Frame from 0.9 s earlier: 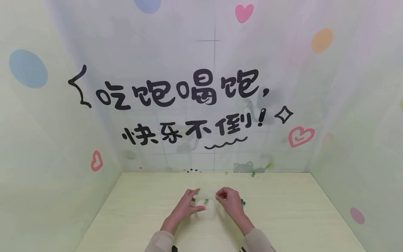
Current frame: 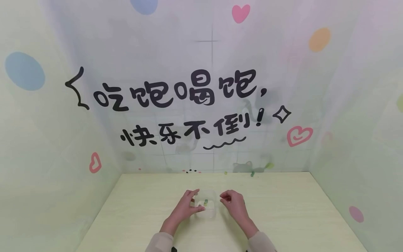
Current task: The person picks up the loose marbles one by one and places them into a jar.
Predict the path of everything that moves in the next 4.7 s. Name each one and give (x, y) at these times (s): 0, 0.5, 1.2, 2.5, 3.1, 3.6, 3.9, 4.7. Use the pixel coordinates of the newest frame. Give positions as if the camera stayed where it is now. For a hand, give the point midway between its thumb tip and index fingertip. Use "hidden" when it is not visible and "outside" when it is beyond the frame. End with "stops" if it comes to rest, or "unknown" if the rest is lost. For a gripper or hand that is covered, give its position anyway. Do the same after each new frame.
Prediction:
right hand: (215, 198) (222, 200) (230, 203) (236, 207) stops

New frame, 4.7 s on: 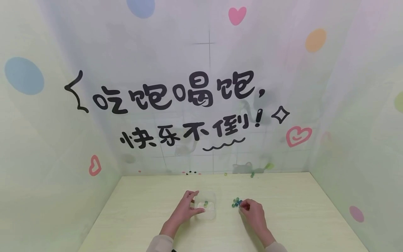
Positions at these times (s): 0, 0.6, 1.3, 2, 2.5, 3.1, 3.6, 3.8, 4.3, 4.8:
light green glass marble: (240, 206) (238, 204) (231, 203) (224, 201) (221, 201) (216, 200) (212, 201) (210, 201) (211, 207) (211, 207)
right hand: (235, 207) (233, 205) (226, 202) (220, 201) (216, 199) (211, 200) (207, 200) (205, 200) (207, 199) (213, 200)

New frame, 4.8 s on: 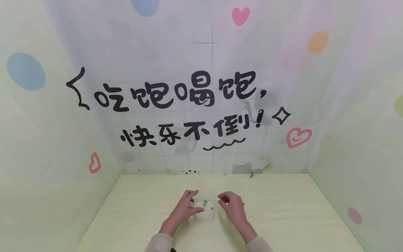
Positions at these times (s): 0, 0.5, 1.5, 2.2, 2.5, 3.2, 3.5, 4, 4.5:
right hand: (213, 199) (220, 198) (231, 197) (237, 198) (238, 198) (238, 202) stops

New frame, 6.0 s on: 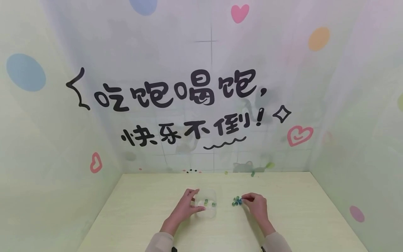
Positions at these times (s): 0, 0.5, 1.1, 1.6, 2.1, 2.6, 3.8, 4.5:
teal glass marble: (242, 199) (236, 197) (221, 197) (212, 197) (202, 206) stops
right hand: (237, 198) (231, 197) (216, 197) (207, 197) (207, 194) (225, 191) (235, 201) (235, 203)

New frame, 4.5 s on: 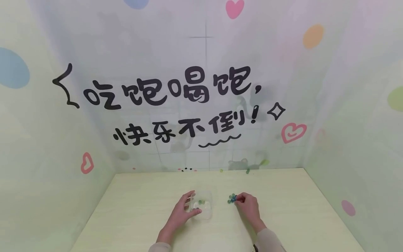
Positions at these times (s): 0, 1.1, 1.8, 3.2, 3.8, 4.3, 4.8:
dark teal glass marble: (236, 200) (226, 198) (213, 201) (208, 207) (201, 207) stops
right hand: (231, 200) (220, 198) (207, 199) (203, 202) (208, 198) (213, 197) (220, 195)

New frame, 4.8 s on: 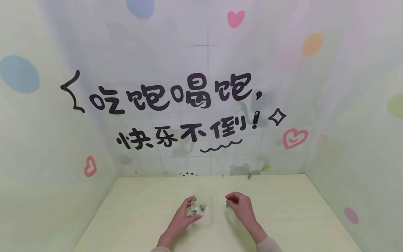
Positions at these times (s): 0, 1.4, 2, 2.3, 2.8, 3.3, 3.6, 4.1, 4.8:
right hand: (221, 200) (235, 198) (235, 199) stops

